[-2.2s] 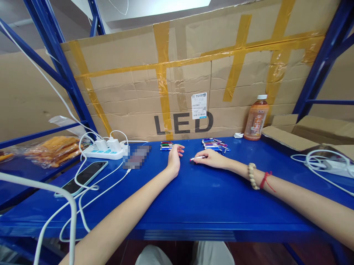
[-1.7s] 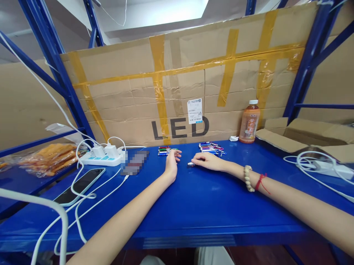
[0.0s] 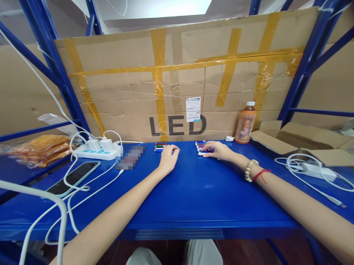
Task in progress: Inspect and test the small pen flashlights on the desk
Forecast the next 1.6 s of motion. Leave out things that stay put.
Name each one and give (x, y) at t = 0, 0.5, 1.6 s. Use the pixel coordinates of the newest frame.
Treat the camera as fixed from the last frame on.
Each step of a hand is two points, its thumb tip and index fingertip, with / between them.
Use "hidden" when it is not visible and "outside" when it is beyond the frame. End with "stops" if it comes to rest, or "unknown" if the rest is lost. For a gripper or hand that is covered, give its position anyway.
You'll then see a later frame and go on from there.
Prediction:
blue pen flashlight: (159, 151) (166, 152) (183, 157)
left hand: (176, 150)/(180, 152) (160, 156)/(164, 151) (184, 153)/(182, 152)
right hand: (202, 156)/(202, 152) (190, 159)/(188, 158) (184, 160)/(181, 160)

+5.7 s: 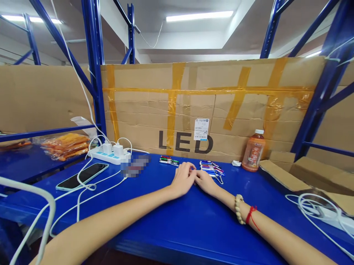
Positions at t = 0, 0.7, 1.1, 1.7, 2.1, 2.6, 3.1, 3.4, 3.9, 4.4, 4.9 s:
left hand: (194, 170)/(197, 171) (185, 161)/(188, 166) (179, 157)/(185, 163) (181, 159)/(186, 166) stops

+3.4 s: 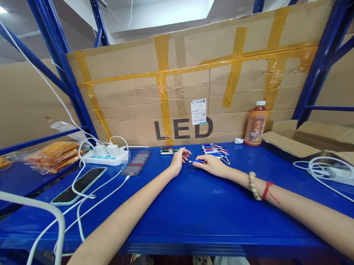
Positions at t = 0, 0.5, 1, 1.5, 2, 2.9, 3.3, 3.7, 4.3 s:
blue pen flashlight: (197, 162) (197, 162) (197, 163) (197, 164) (197, 163) (197, 164) (199, 162) (199, 163) (205, 162)
right hand: (192, 163)/(195, 166) (192, 164)/(195, 167) (192, 164)/(195, 167) (191, 166)/(198, 169) (192, 163)/(195, 167) (192, 163)/(195, 168) (196, 162)/(197, 164) (199, 161)/(199, 162) (204, 164)/(204, 162)

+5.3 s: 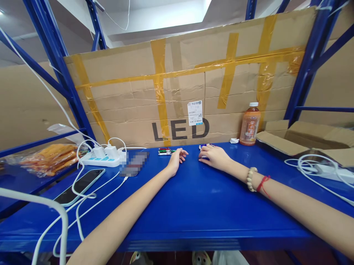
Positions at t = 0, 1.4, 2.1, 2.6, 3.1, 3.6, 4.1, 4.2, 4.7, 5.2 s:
left hand: (181, 149)/(187, 155) (181, 149)/(187, 155) (176, 157)/(171, 151) (172, 157)/(163, 153) stops
right hand: (200, 159)/(201, 158) (201, 158)/(204, 159) (201, 156)/(203, 156) (203, 160)/(205, 155) (202, 159)/(207, 153) (202, 159)/(205, 155) (202, 159)/(211, 157) stops

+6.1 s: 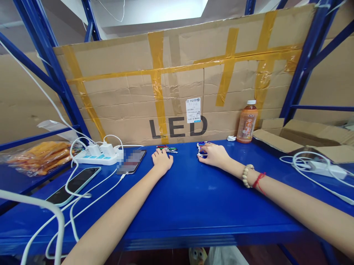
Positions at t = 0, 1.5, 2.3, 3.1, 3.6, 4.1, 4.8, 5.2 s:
right hand: (200, 155)/(202, 153) (199, 155)/(201, 151) (198, 155)/(198, 155) (198, 155)/(199, 156) (200, 155)/(200, 156) (199, 156)/(201, 152) (199, 154)/(208, 145) (199, 155)/(205, 145)

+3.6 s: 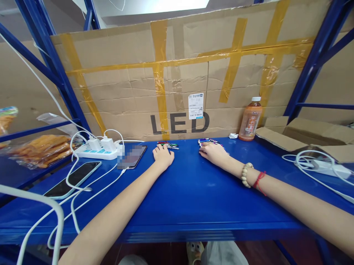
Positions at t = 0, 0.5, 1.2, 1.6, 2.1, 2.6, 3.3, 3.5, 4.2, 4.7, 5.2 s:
right hand: (201, 152)/(201, 153) (200, 152)/(202, 148) (200, 151)/(209, 141) (200, 152)/(206, 141) (200, 151)/(205, 143) (205, 155)/(207, 155) (203, 153)/(198, 150) (202, 153)/(198, 151) (201, 153)/(203, 153) (209, 138)/(215, 143) (217, 137)/(222, 145)

